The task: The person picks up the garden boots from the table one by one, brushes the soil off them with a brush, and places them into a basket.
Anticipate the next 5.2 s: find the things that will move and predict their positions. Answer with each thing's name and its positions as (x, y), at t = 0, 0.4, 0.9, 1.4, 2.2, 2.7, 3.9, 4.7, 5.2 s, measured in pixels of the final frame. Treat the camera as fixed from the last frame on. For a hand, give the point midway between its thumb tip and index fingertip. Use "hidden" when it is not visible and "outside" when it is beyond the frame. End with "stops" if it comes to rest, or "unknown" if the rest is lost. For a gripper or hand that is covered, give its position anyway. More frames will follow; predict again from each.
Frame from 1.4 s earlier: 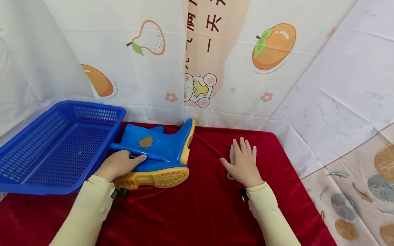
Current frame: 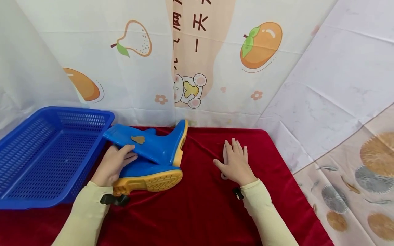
blue rubber boot with yellow sole: (151, 145) (151, 144) (156, 142) (176, 140) (171, 137) stops
pink cleaning brush: (225, 160) (225, 160) (226, 160) (227, 160) (221, 136) (196, 125) (187, 135) stops
brown clump of soil: (138, 139) (141, 136) (160, 133) (185, 135) (172, 131) (171, 129) (171, 134) hidden hidden
left hand: (129, 143) (134, 144) (144, 144) (165, 138) (148, 140) (148, 135) (158, 137) (153, 137) (153, 138)

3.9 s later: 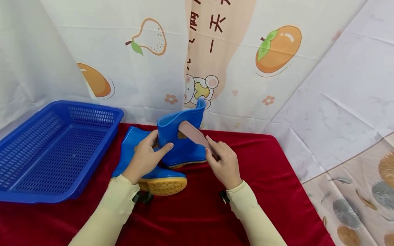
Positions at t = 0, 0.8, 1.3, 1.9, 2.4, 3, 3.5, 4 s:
left hand: (168, 138) (163, 137) (163, 138) (162, 139) (168, 143) (160, 137) stops

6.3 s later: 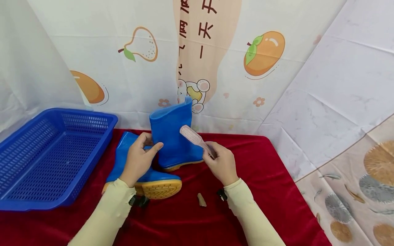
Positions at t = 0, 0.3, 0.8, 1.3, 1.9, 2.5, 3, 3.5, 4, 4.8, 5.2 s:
blue rubber boot with yellow sole: (175, 138) (177, 140) (173, 137) (175, 139) (163, 134) (154, 128) (165, 129) (178, 130) (179, 130) stops
pink cleaning brush: (197, 140) (187, 144) (198, 142) (200, 137) (202, 137) (194, 142) (192, 142) (198, 143) (199, 143) (199, 143) (203, 141)
left hand: (157, 141) (159, 141) (155, 141) (156, 142) (143, 134) (146, 132) (156, 135) (164, 144) (159, 143) (160, 144) (166, 148)
right hand: (202, 148) (194, 150) (204, 154) (208, 153) (208, 152) (201, 156) (197, 154) (199, 152) (200, 152) (200, 152) (203, 150)

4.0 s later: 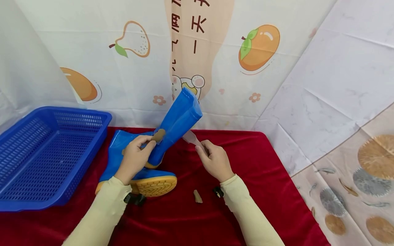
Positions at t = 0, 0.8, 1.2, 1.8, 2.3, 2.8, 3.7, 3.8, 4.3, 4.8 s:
blue rubber boot with yellow sole: (174, 128) (174, 128) (175, 130) (170, 126) (171, 125) (187, 132) (194, 134) (195, 131) (191, 137) (189, 137)
pink cleaning brush: (194, 140) (194, 140) (198, 138) (195, 132) (200, 127) (205, 148) (229, 121) (234, 119) (201, 132) (197, 135)
left hand: (153, 141) (154, 142) (161, 146) (159, 145) (179, 145) (173, 138) (178, 128) (177, 126) (176, 133) (171, 136)
right hand: (195, 149) (195, 149) (198, 147) (198, 147) (201, 141) (205, 140) (222, 134) (226, 133) (204, 140) (201, 143)

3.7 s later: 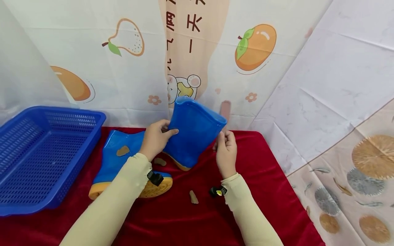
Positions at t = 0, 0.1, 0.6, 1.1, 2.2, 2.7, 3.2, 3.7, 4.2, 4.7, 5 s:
blue rubber boot with yellow sole: (190, 134) (191, 131) (187, 137) (185, 138) (184, 137) (181, 137) (180, 136) (176, 129) (169, 122) (157, 116) (156, 114)
pink cleaning brush: (225, 122) (230, 120) (196, 132) (193, 135) (192, 137) (193, 141) (194, 144) (196, 138) (207, 131) stops
left hand: (174, 128) (173, 126) (171, 133) (166, 136) (165, 135) (164, 134) (163, 134) (158, 129) (151, 124) (143, 121) (140, 119)
right hand: (218, 134) (222, 133) (200, 141) (196, 144) (197, 143) (197, 148) (200, 151) (206, 151) (212, 146) stops

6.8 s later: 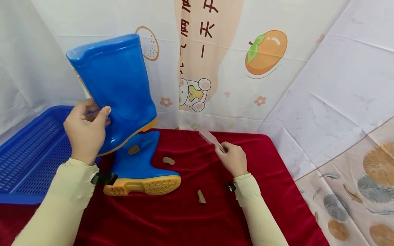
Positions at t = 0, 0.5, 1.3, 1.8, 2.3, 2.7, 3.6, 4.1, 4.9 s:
blue rubber boot with yellow sole: (119, 98) (86, 93) (51, 125) (59, 121) (59, 127) stops
blue rubber boot with yellow sole: (137, 167) (137, 167) (137, 167) (137, 167) (137, 167) (137, 167) hidden hidden (144, 159)
left hand: (101, 102) (57, 95) (33, 130) (33, 104) (134, 130) (129, 142) unknown

